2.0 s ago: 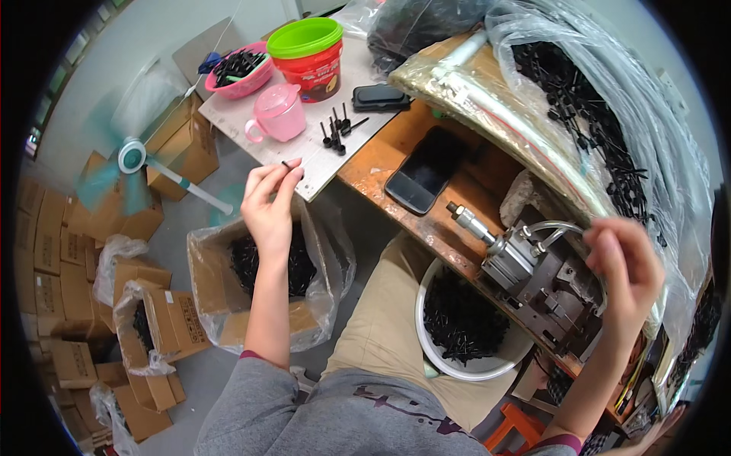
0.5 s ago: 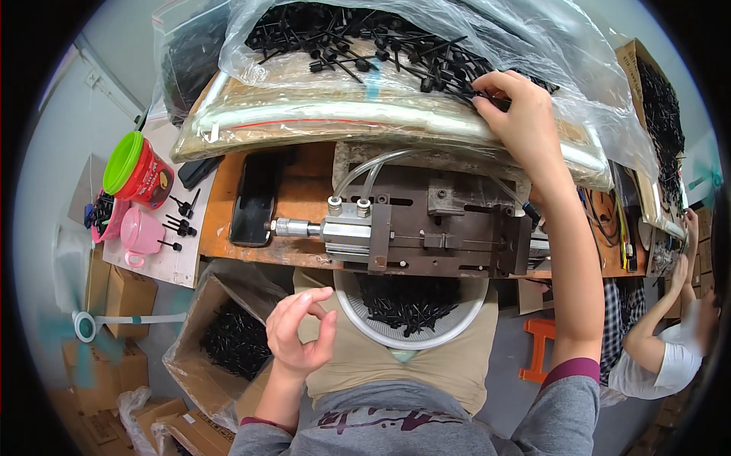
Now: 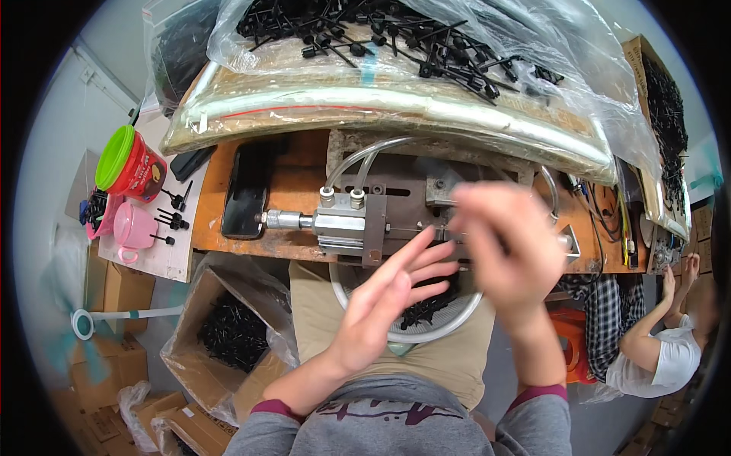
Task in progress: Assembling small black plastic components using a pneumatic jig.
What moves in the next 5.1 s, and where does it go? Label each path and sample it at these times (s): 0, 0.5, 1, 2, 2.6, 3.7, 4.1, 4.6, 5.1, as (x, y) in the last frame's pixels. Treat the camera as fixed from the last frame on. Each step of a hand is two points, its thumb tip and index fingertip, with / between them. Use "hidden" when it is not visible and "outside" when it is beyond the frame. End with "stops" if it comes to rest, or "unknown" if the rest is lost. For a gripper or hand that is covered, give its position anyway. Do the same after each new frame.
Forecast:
black plastic pin: hidden (425, 283) (444, 240) hidden hidden hidden hidden hidden hidden
black plastic pin: hidden (418, 273) (401, 270) (437, 241) (445, 232) hidden hidden hidden hidden
bunch of black plastic pins: hidden hidden hidden (475, 82) (478, 84) (506, 220) (488, 252) (498, 264) (519, 267)
black plastic pin: hidden hidden hidden hidden hidden hidden hidden (432, 261) (423, 243)
left hand: (403, 273)/(425, 231) (418, 275)/(440, 264) (407, 313)/(403, 246) (426, 305)/(432, 280) (435, 286)/(439, 271) (432, 284)/(424, 228) (421, 278)/(438, 262) (418, 278)/(435, 257) (428, 294)/(435, 273)
right hand: (476, 212)/(470, 188) (432, 321)/(432, 291) (441, 284)/(445, 268) (488, 106)/(494, 81) (496, 97)/(491, 77) (484, 224)/(484, 209) (478, 261)/(478, 253) (475, 270)/(473, 256) (510, 270)/(508, 257)

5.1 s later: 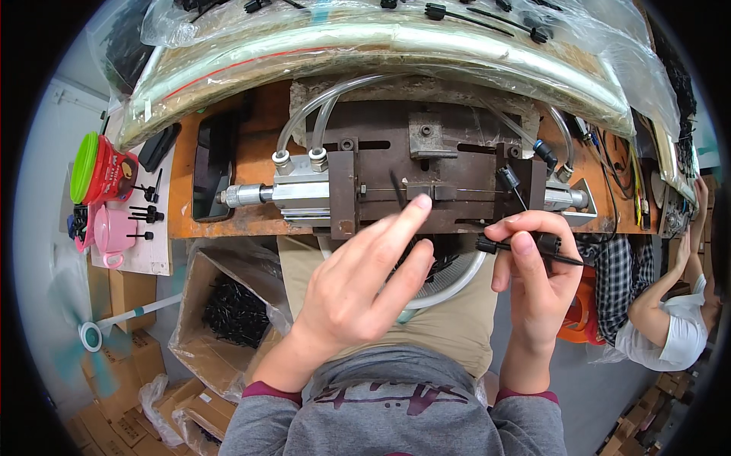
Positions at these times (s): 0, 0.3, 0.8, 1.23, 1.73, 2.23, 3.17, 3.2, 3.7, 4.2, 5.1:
bunch of black plastic pins: (528, 234) (534, 238) (529, 256) (522, 262) (547, 253) (522, 254) hidden hidden hidden hidden hidden
black plastic pin: (403, 207) (433, 198) (434, 196) (432, 204) hidden hidden hidden hidden hidden hidden hidden
black plastic pin: hidden hidden hidden (466, 304) (433, 200) (433, 199) hidden hidden hidden hidden hidden
black plastic pin: hidden hidden hidden hidden hidden hidden (510, 266) (510, 266) (454, 209) (434, 189) hidden
black plastic pin: (511, 23) (511, 23) (511, 23) (511, 23) (511, 23) (511, 23) (511, 23) (511, 23) (511, 23) (526, 24) (433, 194)
left hand: (418, 265)/(423, 243) (423, 262)/(432, 238) (425, 255)/(432, 234) (449, 329)/(465, 293) (424, 263)/(428, 242) (442, 271)/(446, 244) (427, 256)/(432, 235) (427, 256)/(432, 234) (432, 283)/(448, 255) (426, 254)/(429, 237) (455, 18)/(454, 13)
right hand: (517, 236)/(513, 219) (521, 246)/(521, 224) (532, 259)/(514, 257) (516, 284)/(486, 287) (533, 251)/(531, 219) (498, 265)/(512, 235) (498, 259)/(499, 258) (504, 256)/(501, 259) (532, 132)/(528, 117) (537, 39)/(539, 31) (433, 256)/(437, 242)

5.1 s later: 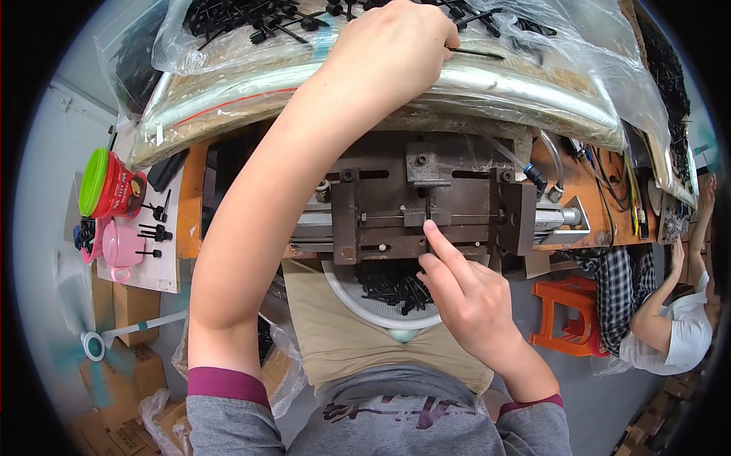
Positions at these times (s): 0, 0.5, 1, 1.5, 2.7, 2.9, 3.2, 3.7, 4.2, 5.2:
black plastic pin: (466, 51) (369, 92) (428, 222) (431, 229) (430, 215) (425, 214) (434, 252) hidden hidden hidden
bunch of black plastic pins: hidden hidden (389, 23) (425, 15) outside outside (524, 7) (480, 236) (516, 222) (515, 258)
black plastic pin: hidden hidden hidden hidden hidden hidden hidden (444, 258) (438, 268) (428, 226)
left hand: (446, 48)/(445, 43) (379, 166)/(377, 114) (422, 301)/(426, 278) (424, 301)/(426, 279) (428, 275)/(429, 258) (427, 273)/(427, 259) (445, 312)/(440, 267) (405, 300)/(412, 251) (420, 323)/(425, 297) (446, 313)/(458, 276)
right hand: (430, 277)/(434, 264) (425, 274)/(431, 243) (334, 14)/outside (407, 30)/outside outside outside (540, 18)/outside (483, 255)/(475, 218) (523, 233)/(511, 194) (510, 278)/(514, 239)

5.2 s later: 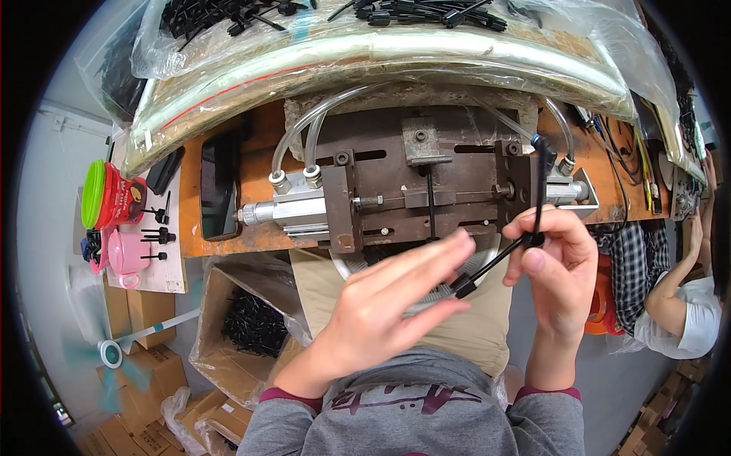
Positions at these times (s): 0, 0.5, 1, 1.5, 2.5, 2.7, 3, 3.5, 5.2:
black plastic pin: hidden (541, 201) (532, 223) (436, 210) (434, 201) (415, 227) (407, 272) hidden hidden
left hand: (456, 299)/(466, 260) (431, 270)/(435, 246) (432, 259)/(436, 241) (434, 333)/(433, 304) unknown
right hand: (523, 262)/(526, 219) (539, 237)/(547, 197) (500, 275)/(526, 237) (451, 275)/(449, 252) (446, 260)/(442, 247) (437, 289)/(431, 273) (421, 320)/(414, 305) unknown

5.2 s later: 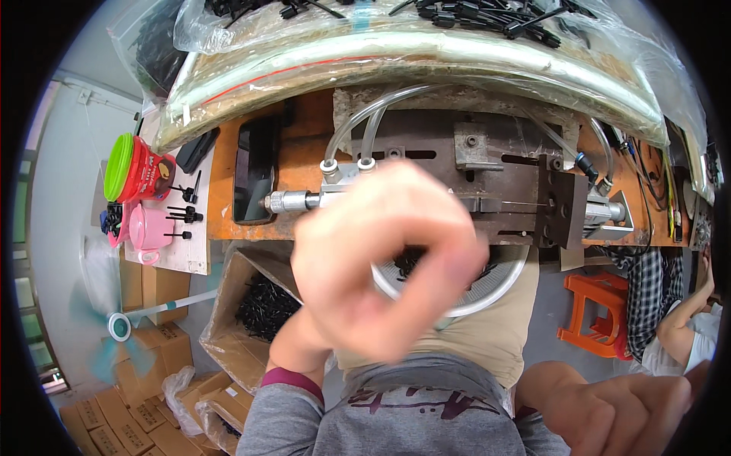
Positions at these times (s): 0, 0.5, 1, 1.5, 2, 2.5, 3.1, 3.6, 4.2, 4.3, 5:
black plastic pin: hidden hidden hidden hidden (407, 111) (462, 214) (474, 201) (474, 204) (474, 205) (475, 207) hidden
bunch of black plastic pins: hidden hidden hidden hidden (517, 17) (502, 9) outside (594, 189) (558, 262) (551, 265) (514, 277)
left hand: (458, 235)/(453, 256) (481, 17)/outside (483, 17)/(467, 0) outside (370, 165)/(380, 106) (457, 285)/(460, 263) (472, 263)/(471, 246) (468, 263)/(473, 245) (469, 263)/(474, 245) (471, 265)/(477, 246) (480, 334)/(491, 303)

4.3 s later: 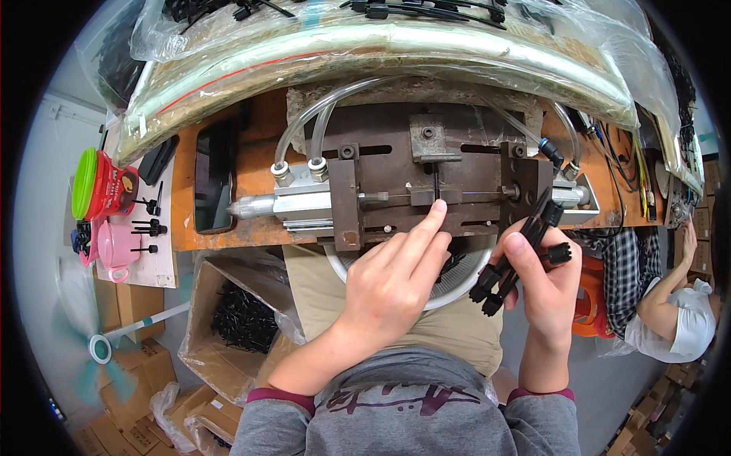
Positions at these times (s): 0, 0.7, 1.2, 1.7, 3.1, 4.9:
bunch of black plastic pins: (520, 253) (482, 268) (506, 276) (513, 273) (527, 258) hidden
black plastic pin: hidden (467, 258) (435, 198) (435, 210) hidden hidden
left hand: (437, 258)/(441, 238) (451, 327)/(459, 296) (431, 263)/(435, 241) (448, 301)/(458, 277) (431, 264)/(434, 244) (474, 331)/(482, 293)
right hand: (504, 238)/(496, 242) (456, 270)/(451, 278) (497, 251)/(481, 272) (526, 236)/(501, 267) (545, 246)/(528, 244) (493, 256)/(497, 222)

